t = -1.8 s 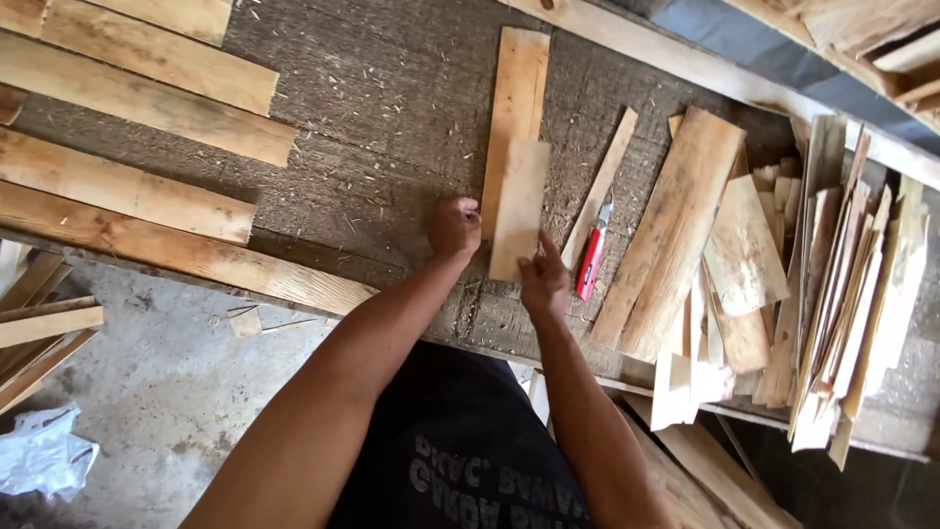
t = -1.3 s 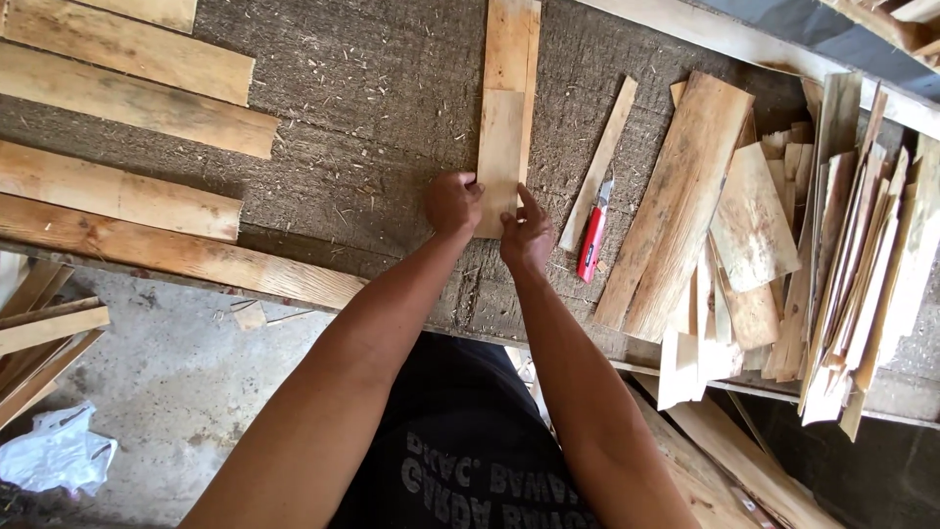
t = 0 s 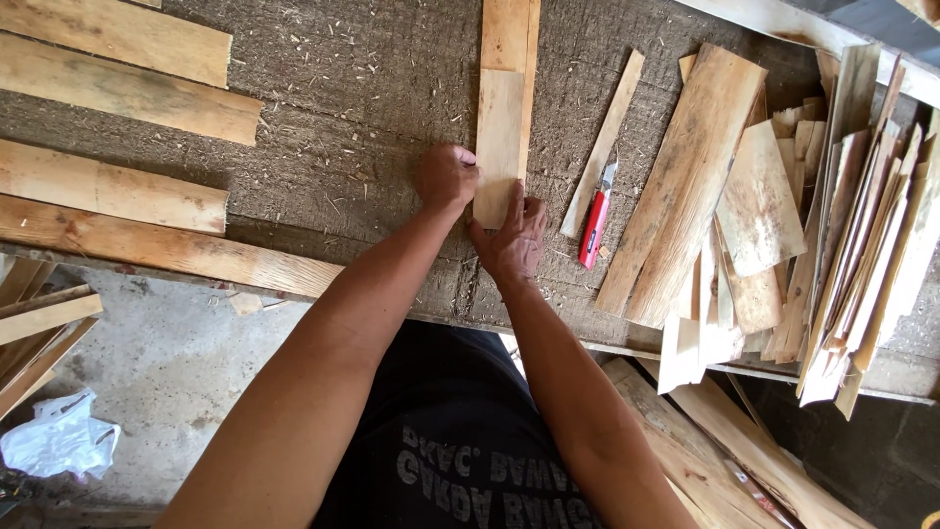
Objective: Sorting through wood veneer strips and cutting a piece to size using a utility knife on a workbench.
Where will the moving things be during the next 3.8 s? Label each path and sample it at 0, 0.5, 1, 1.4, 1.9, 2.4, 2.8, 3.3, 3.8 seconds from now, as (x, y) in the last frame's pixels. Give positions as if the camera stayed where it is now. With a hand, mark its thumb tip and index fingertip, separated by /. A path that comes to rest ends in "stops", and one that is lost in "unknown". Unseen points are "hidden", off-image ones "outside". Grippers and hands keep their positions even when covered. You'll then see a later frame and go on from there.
red utility knife: (598, 219) (598, 219) (598, 219) (598, 219) (598, 219) (598, 219) (598, 203) (590, 203) (519, 158)
left hand: (475, 170)/(472, 163) (474, 159)/(475, 149) (481, 136)/(477, 127) (487, 122)/(486, 99) (483, 140)/(475, 148) (510, 190)/(489, 116) (494, 193)/(483, 130) (491, 186)/(501, 115) (498, 194)/(504, 112)
right hand: (469, 225)/(524, 183) (468, 226)/(521, 182) (472, 227)/(522, 182) (473, 227)/(524, 186) (475, 234)/(517, 179) (480, 238)/(520, 184) (580, 219)/(630, 195) (589, 210)/(592, 198) (525, 172)/(529, 142)

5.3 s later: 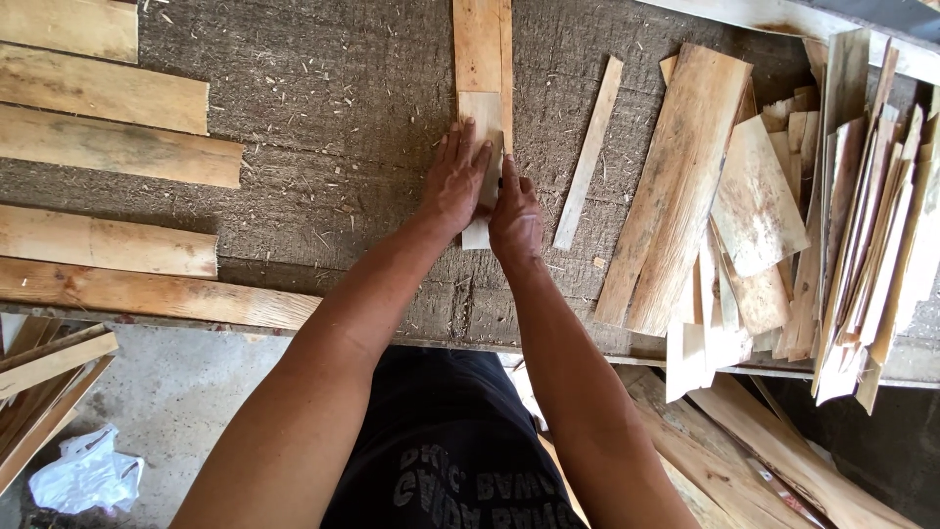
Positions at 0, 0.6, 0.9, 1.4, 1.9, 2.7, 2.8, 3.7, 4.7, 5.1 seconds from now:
red utility knife: (504, 179) (508, 174) (511, 171) (512, 170) (513, 167) (512, 194) (514, 198) (508, 244) (513, 188) (507, 157)
left hand: (457, 173)/(487, 136) (491, 218)/(486, 138) (489, 217)/(489, 135) (490, 221)/(489, 140) (492, 216)/(490, 136) (492, 217)/(494, 142) (497, 215)/(496, 142) (501, 213)/(488, 133) (489, 214)/(486, 137) (484, 208)/(484, 135)
right hand: (496, 211)/(508, 156) (512, 182)/(508, 155) (514, 172)/(512, 149) (514, 171)/(512, 151) (517, 171)/(512, 150) (521, 201)/(514, 179) (523, 204)/(514, 180) (517, 252)/(512, 223) (518, 195)/(514, 167) (514, 169)/(515, 136)

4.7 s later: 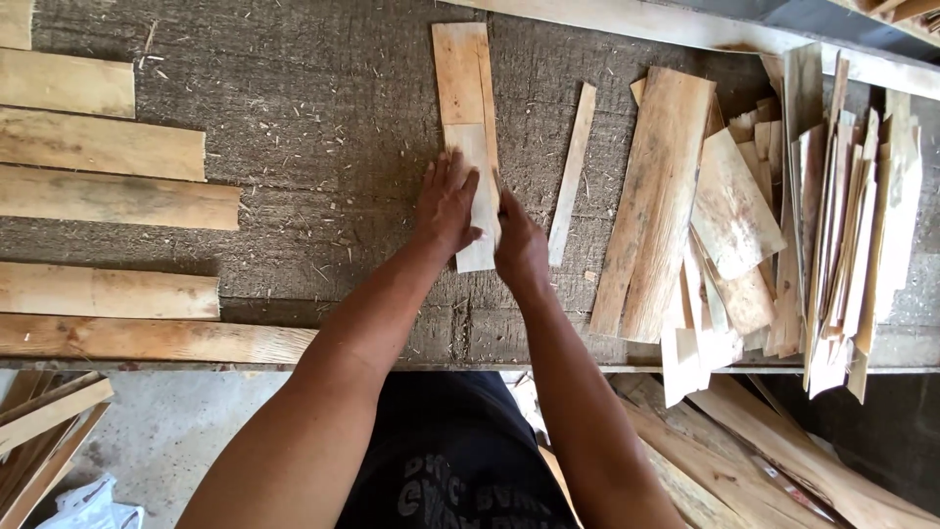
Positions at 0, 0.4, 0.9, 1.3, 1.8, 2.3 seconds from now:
red utility knife: (502, 210) (494, 181) (498, 220) (518, 294) (587, 244) (580, 268)
left hand: (481, 237)/(473, 164) (476, 231)/(471, 162) (480, 232)/(474, 161) (483, 236)/(476, 160) (467, 236)/(448, 204) (454, 234)/(455, 227)
right hand: (507, 216)/(501, 191) (502, 193)/(501, 161) (507, 226)/(500, 203) (524, 299)/(511, 278) (576, 265)/(585, 224) (462, 278)/(509, 225)

